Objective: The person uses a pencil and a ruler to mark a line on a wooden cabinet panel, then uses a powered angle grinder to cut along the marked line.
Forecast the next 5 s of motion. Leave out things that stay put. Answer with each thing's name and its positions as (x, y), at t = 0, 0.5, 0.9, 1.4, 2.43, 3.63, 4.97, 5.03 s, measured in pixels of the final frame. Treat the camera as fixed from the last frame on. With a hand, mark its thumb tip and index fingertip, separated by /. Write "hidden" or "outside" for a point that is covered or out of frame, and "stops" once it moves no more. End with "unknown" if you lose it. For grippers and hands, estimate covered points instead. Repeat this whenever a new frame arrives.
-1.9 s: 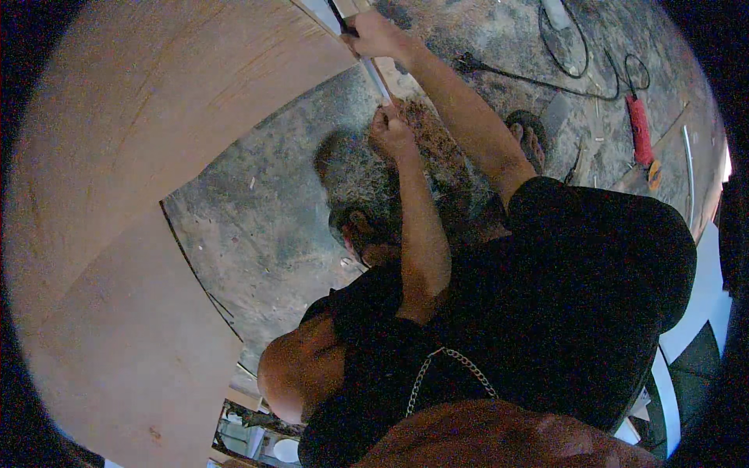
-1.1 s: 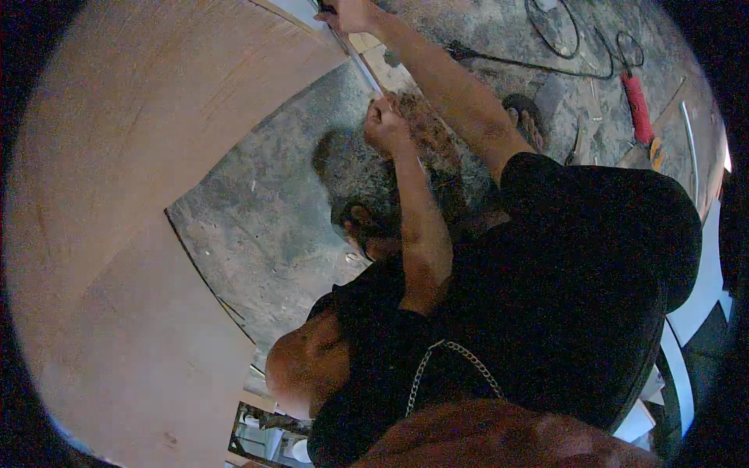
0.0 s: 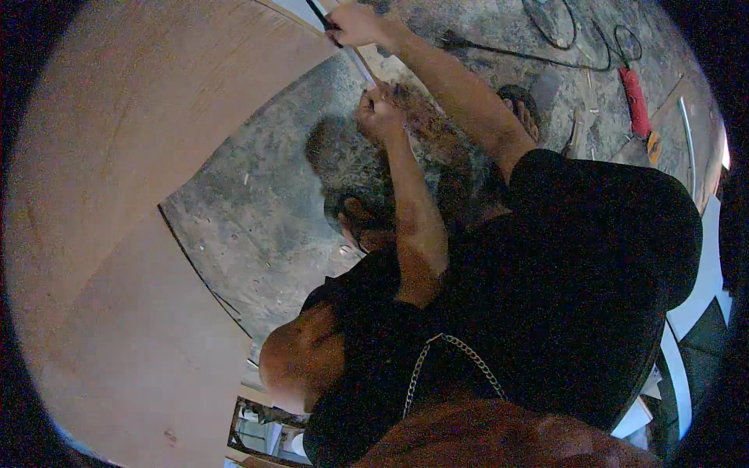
long silver metal strip (ruler): (350, 50) (346, 50) (345, 52) (361, 25) hidden hidden hidden hidden
left hand: (369, 85)/(382, 88) (366, 85)/(378, 86) (366, 86)/(375, 87) (384, 81)/(390, 83) (415, 23)/(389, 13) unknown
right hand: (327, 32)/(337, 30) (322, 33)/(332, 30) (318, 30)/(326, 28) outside unknown

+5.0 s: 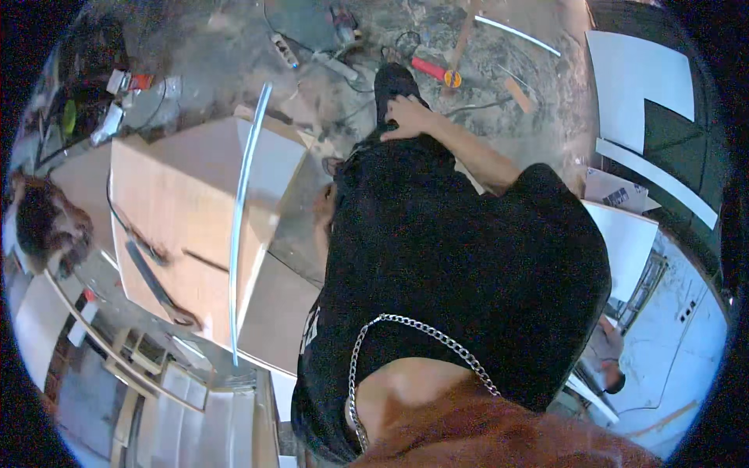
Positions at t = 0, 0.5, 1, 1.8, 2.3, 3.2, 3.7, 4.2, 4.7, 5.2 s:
red angle grinder with orange disc and black cord: (433, 70) (433, 70) (433, 70) (433, 70) (411, 72) (468, 9) outside hidden outside (352, 79)
left hand: (331, 187)/(328, 185) (372, 27)/(362, 40) outside outside/(540, 0) (560, 117)/(560, 120) (501, 4)/(496, 27) (470, 107)/(467, 111) (388, 245)/(384, 230) (381, 288)/(379, 289) (353, 165)/(339, 160)
right hand: (371, 139)/(372, 125) (439, 37)/(440, 45) outside (435, 51)/(426, 55) (418, 72)/(414, 84) (488, 14)/(458, 12) unknown

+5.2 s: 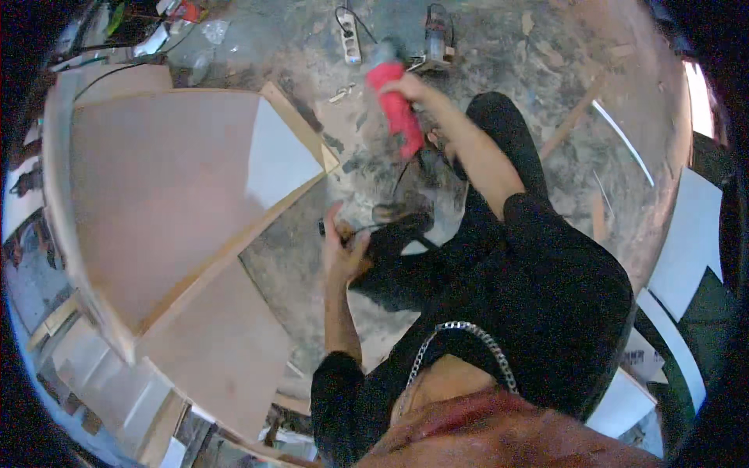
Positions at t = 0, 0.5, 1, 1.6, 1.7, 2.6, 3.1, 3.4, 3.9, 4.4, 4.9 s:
red angle grinder with orange disc and black cord: (394, 99) (326, 141) (319, 149) stops
left hand: (341, 248)/(321, 231) (331, 202)/(323, 194) (347, 196)/(338, 189) (367, 188)/(347, 160) (367, 192)/(346, 169) (368, 209)/(347, 190) stops
right hand: (346, 108)/(347, 104) (323, 145)/(322, 125) (309, 180)/(293, 174) (293, 71)/(294, 69) (297, 65)/(298, 63) (305, 58)/(305, 53) stops

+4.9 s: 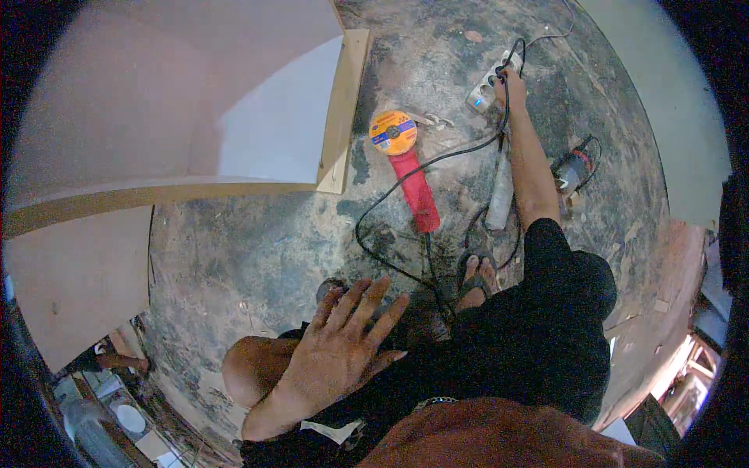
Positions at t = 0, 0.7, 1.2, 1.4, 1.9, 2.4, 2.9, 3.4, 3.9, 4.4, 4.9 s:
left hand: (402, 352)/(404, 295) (398, 328)/(398, 273) (386, 314)/(378, 269) (372, 302)/(360, 258) (368, 308)/(360, 263) (378, 309)/(369, 257) (374, 342)/(373, 289) (375, 347)/(374, 292) (378, 347)/(377, 292) (376, 350)/(377, 294) (369, 334)/(369, 279)
right hand: (493, 78)/(500, 72) (495, 70)/(499, 59) (431, 62)/(435, 50) (428, 59)/(433, 46) (443, 66)/(449, 52) (498, 64)/(500, 63) (490, 76)/(500, 78) (483, 82)/(494, 81) stops

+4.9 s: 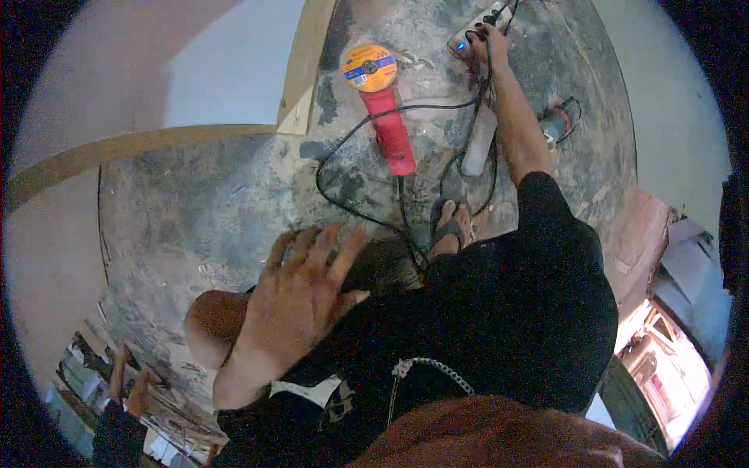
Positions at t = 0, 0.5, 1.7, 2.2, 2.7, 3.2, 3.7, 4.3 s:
red angle grinder with orange disc and black cord: (385, 115) (385, 115) (357, 53) (324, 94) (526, 281) (716, 271) (547, 139) (357, 157)
left hand: (359, 297)/(357, 233) (347, 217)/(336, 171) (377, 135)/(326, 88) (320, 164)/(322, 133) (396, 268)/(398, 211) (358, 179)/(362, 172) (353, 296)/(355, 278) (286, 211)/(284, 198)
right hand: (470, 32)/(481, 28) (477, 20)/(481, 13) (326, 45)/(365, 43) (329, 38)/(357, 20) (581, 262)/(623, 253) (658, 268)/(670, 234) (474, 103)/(454, 69) (386, 140)/(375, 113)

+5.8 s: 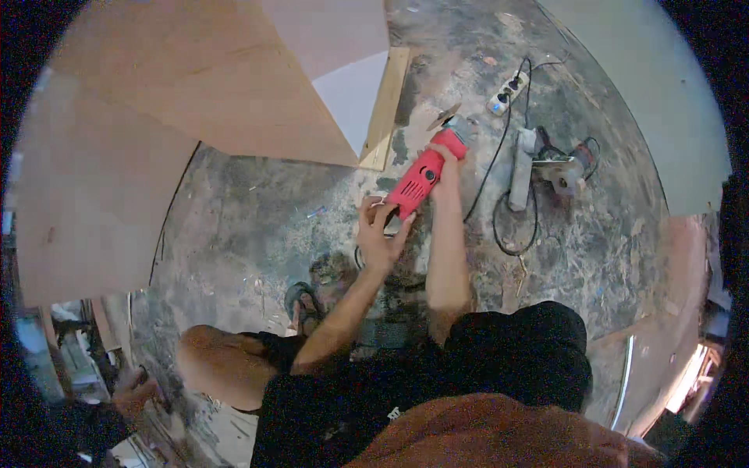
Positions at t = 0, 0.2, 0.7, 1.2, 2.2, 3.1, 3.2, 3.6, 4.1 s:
red angle grinder with orange disc and black cord: (427, 171) (422, 174) (412, 189) (413, 197) (396, 201) (391, 203) (397, 201) stops
left hand: (411, 217)/(394, 204) (410, 221)/(392, 214) (397, 222)/(386, 218) (417, 239)/(405, 213) (406, 236)/(391, 220) (403, 239)/(388, 223) (408, 239)/(393, 221) stops
right hand: (432, 142)/(441, 139) (416, 152)/(425, 149) (399, 166)/(421, 152) (407, 179)/(425, 163) (389, 187)/(412, 170) (379, 190)/(406, 170) (386, 189)/(413, 169) stops

